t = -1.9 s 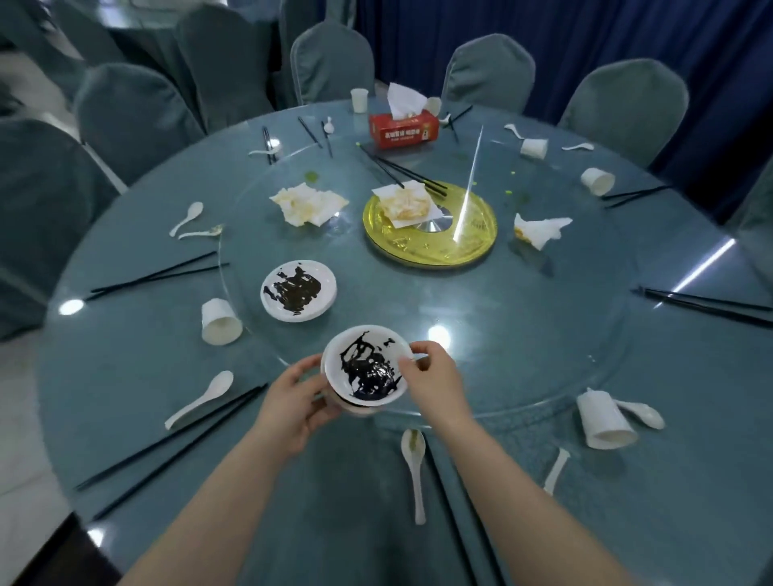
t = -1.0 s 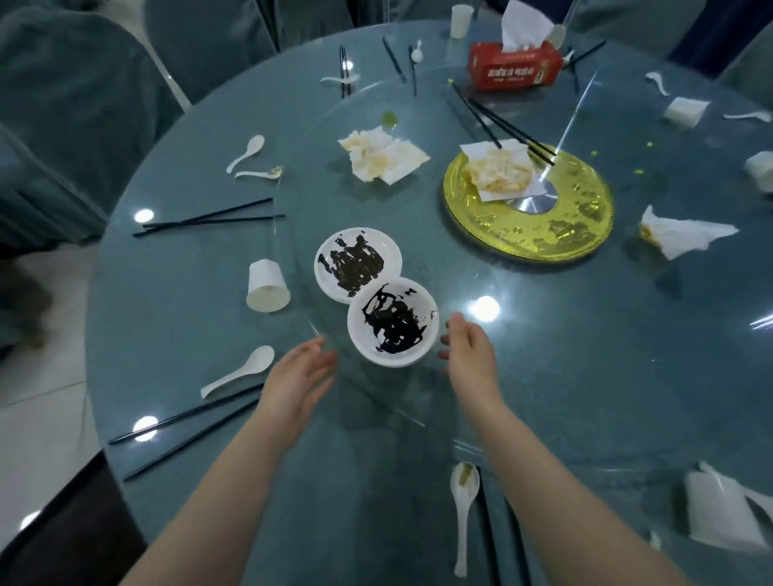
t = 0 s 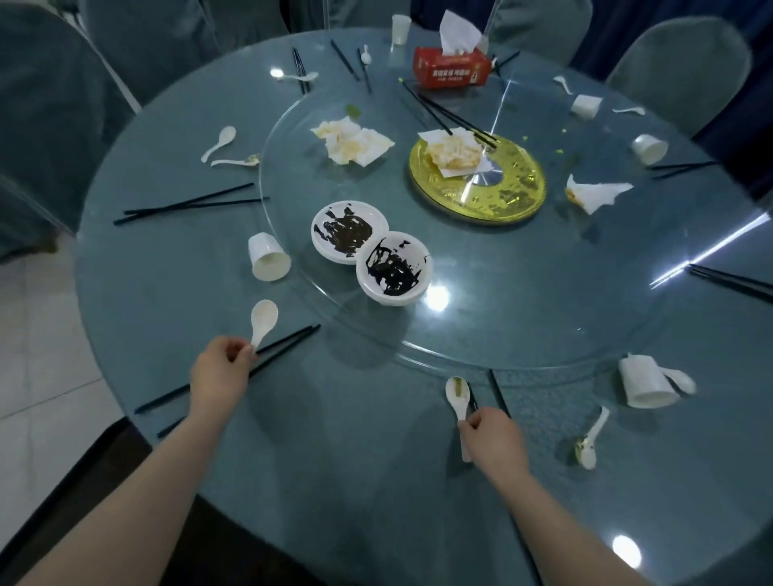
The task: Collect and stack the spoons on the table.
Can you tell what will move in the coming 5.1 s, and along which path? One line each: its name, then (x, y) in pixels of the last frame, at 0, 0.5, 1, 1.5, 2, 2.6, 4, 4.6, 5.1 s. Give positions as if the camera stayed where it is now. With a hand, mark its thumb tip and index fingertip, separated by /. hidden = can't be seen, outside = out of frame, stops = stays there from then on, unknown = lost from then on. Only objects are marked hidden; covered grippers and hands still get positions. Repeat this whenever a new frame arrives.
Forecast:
white soup spoon: (260, 329) (303, 417) hidden hidden hidden hidden hidden hidden hidden
white soup spoon with green smear: (460, 408) (343, 426) (366, 452) (468, 426) (450, 445) outside hidden hidden hidden
white soup spoon with food residue: (591, 440) (591, 440) (591, 440) (591, 440) (587, 433) outside outside outside outside
left hand: (244, 347)/(248, 352) (303, 450)/(297, 429) (359, 488)/(358, 471) (461, 462)/(462, 443) (438, 464)/(448, 467) outside unknown
right hand: (463, 422)/(468, 434) (346, 455)/(348, 453) (365, 490)/(367, 489) (527, 472)/(526, 477) (590, 461)/(585, 432) outside unknown

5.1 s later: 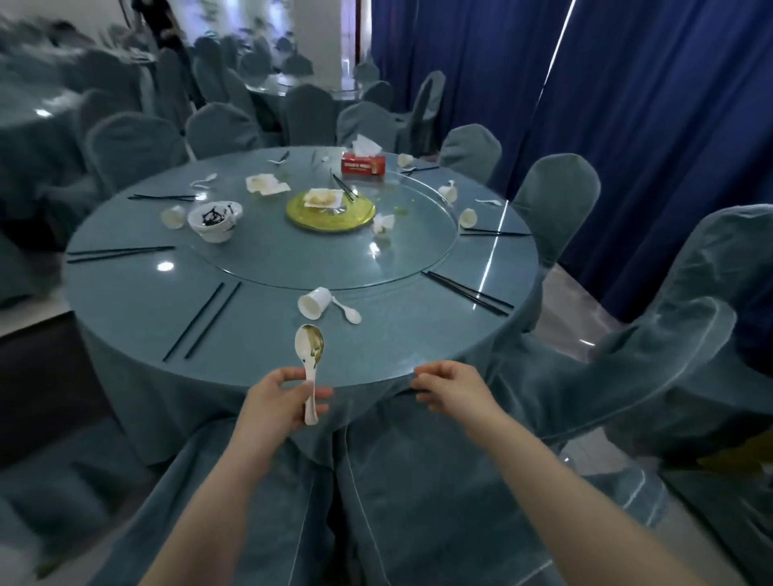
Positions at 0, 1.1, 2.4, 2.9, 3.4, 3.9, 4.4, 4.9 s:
white soup spoon with food residue: (310, 362) (303, 293) (668, 327) hidden hidden hidden hidden hidden
white soup spoon with food residue: (348, 312) (346, 313) (687, 349) outside (747, 239) (652, 205) (630, 199) (592, 194)
left hand: (308, 380)/(310, 373) (291, 323)/(289, 318) (619, 351)/(626, 342) outside (753, 260)/(749, 250) (659, 221)/(655, 214) (639, 214)/(634, 210) (600, 205)/(595, 203)
right hand: (417, 378)/(413, 375) (360, 324)/(355, 325) (685, 337)/(681, 347) outside (750, 236)/(748, 238) (674, 207)/(672, 205) (635, 204)/(634, 200) (595, 193)/(591, 190)

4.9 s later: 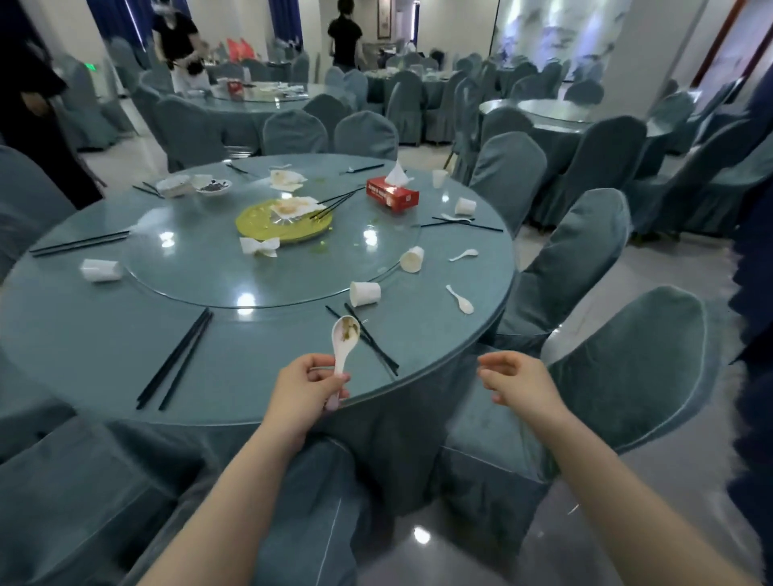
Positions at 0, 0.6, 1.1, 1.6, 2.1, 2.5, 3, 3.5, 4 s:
white soup spoon with food residue: (343, 347) (402, 293) (373, 260) (386, 256) (392, 260) (400, 262) (403, 263) (448, 262) hidden
white soup spoon: (461, 301) (461, 301) (456, 294) (462, 271) (459, 269) (462, 274) (465, 263) (488, 263) (562, 254)
white soup spoon: (465, 255) (465, 255) (465, 255) (465, 255) (456, 267) (459, 271) (464, 262) (486, 262) (561, 253)
left hand: (346, 378)/(339, 366) (408, 313)/(402, 307) (381, 272)/(373, 270) (393, 266)/(387, 265) (398, 271)/(395, 268) (407, 272)/(402, 270) (409, 276)/(403, 274) (449, 282)/(445, 274) (559, 265)/(565, 255)
right hand: (483, 372)/(478, 361) (500, 331)/(497, 324) (454, 304)/(462, 297) (475, 271)/(470, 272) (471, 260)/(467, 264) (472, 270)/(473, 277) (472, 268)/(473, 260) (495, 254)/(493, 241) (569, 249)/(565, 236)

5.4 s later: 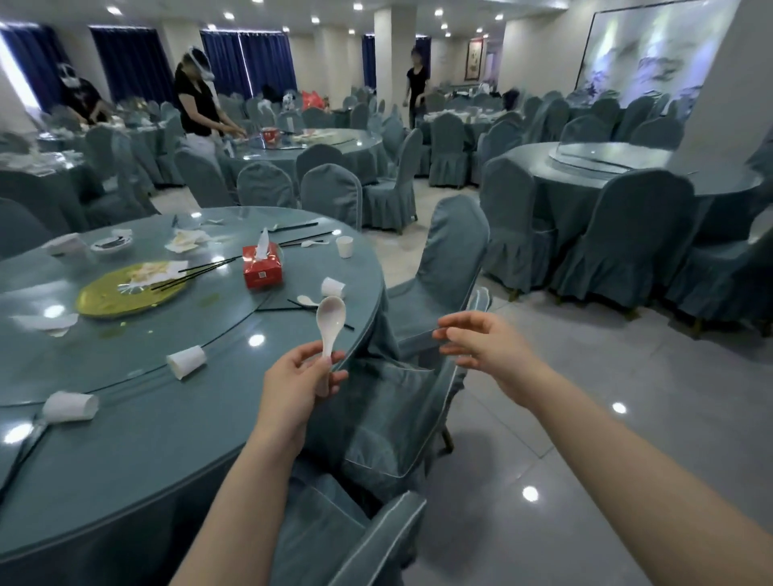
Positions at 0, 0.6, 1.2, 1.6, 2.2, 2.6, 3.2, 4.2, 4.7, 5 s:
white soup spoon: (329, 331) (383, 236) (390, 231) (367, 232) (338, 265) (335, 266) (308, 245) (308, 243) (342, 235) (386, 228)
white soup spoon: (308, 301) (308, 301) (308, 301) (308, 301) (308, 301) (310, 304) (301, 259) (308, 243) (348, 221) (390, 217)
white soup spoon: (313, 243) (313, 243) (313, 243) (313, 243) (313, 243) (313, 243) (313, 243) (340, 233) (355, 228) (394, 224)
left hand: (325, 357)/(327, 344) (385, 252)/(385, 245) (397, 244)/(392, 240) (374, 245)/(370, 240) (346, 278)/(341, 276) (344, 279)/(338, 279) (315, 257)/(312, 256) (315, 252)/(311, 254) (347, 246)/(345, 244) (392, 238)/(388, 235)
right hand: (445, 331)/(438, 327) (481, 223)/(475, 219) (442, 212)/(438, 209) (395, 219)/(390, 218) (328, 258)/(323, 258) (306, 296)/(297, 298) (293, 257)/(290, 257) (312, 242)/(307, 245) (340, 223)/(334, 220) (375, 214)/(373, 213)

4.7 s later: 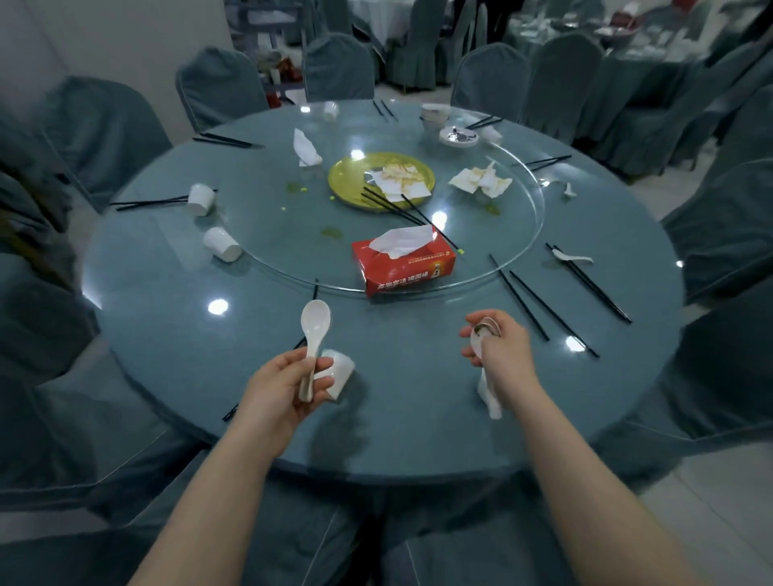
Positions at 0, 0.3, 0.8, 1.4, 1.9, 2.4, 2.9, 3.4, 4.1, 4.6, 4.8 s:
white soup spoon: (313, 336) (262, 437) outside hidden hidden hidden hidden hidden hidden hidden hidden
white soup spoon: (486, 356) (447, 480) outside hidden outside outside outside outside (635, 244) (649, 274) (691, 275)
white soup spoon: (490, 384) (457, 499) outside hidden hidden hidden hidden hidden hidden hidden hidden
white soup spoon: (570, 256) (570, 256) (570, 256) (570, 256) (570, 256) (570, 256) (570, 256) (570, 256) (569, 256) (597, 259) (650, 254)
left hand: (312, 360)/(312, 352) (261, 473)/(259, 459) outside unknown
right hand: (485, 342)/(467, 322) (450, 418)/(446, 409) outside unknown

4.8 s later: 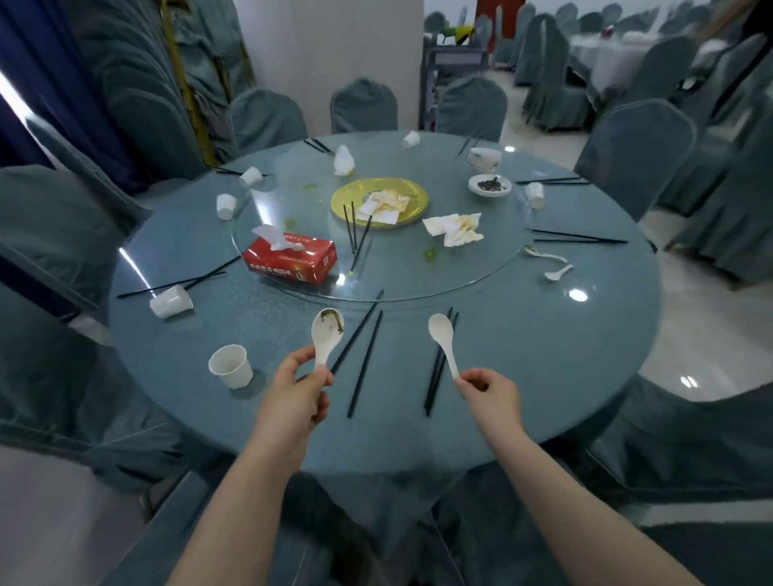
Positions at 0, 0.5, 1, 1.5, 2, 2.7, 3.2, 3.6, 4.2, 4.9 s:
white soup spoon: (325, 338) (333, 483) outside hidden hidden hidden hidden hidden hidden hidden
white soup spoon: (444, 341) (460, 489) outside outside outside outside outside (721, 210) (656, 264) (635, 296)
left hand: (322, 370)/(322, 347) (337, 540)/(356, 539) outside outside outside outside outside (746, 205)/(753, 200) (672, 260)/(677, 254) (638, 291)/(639, 283)
right hand: (455, 380)/(457, 381) (479, 577)/(476, 580) outside outside outside outside outside outside (647, 212)/(645, 214) (554, 256)/(564, 253)

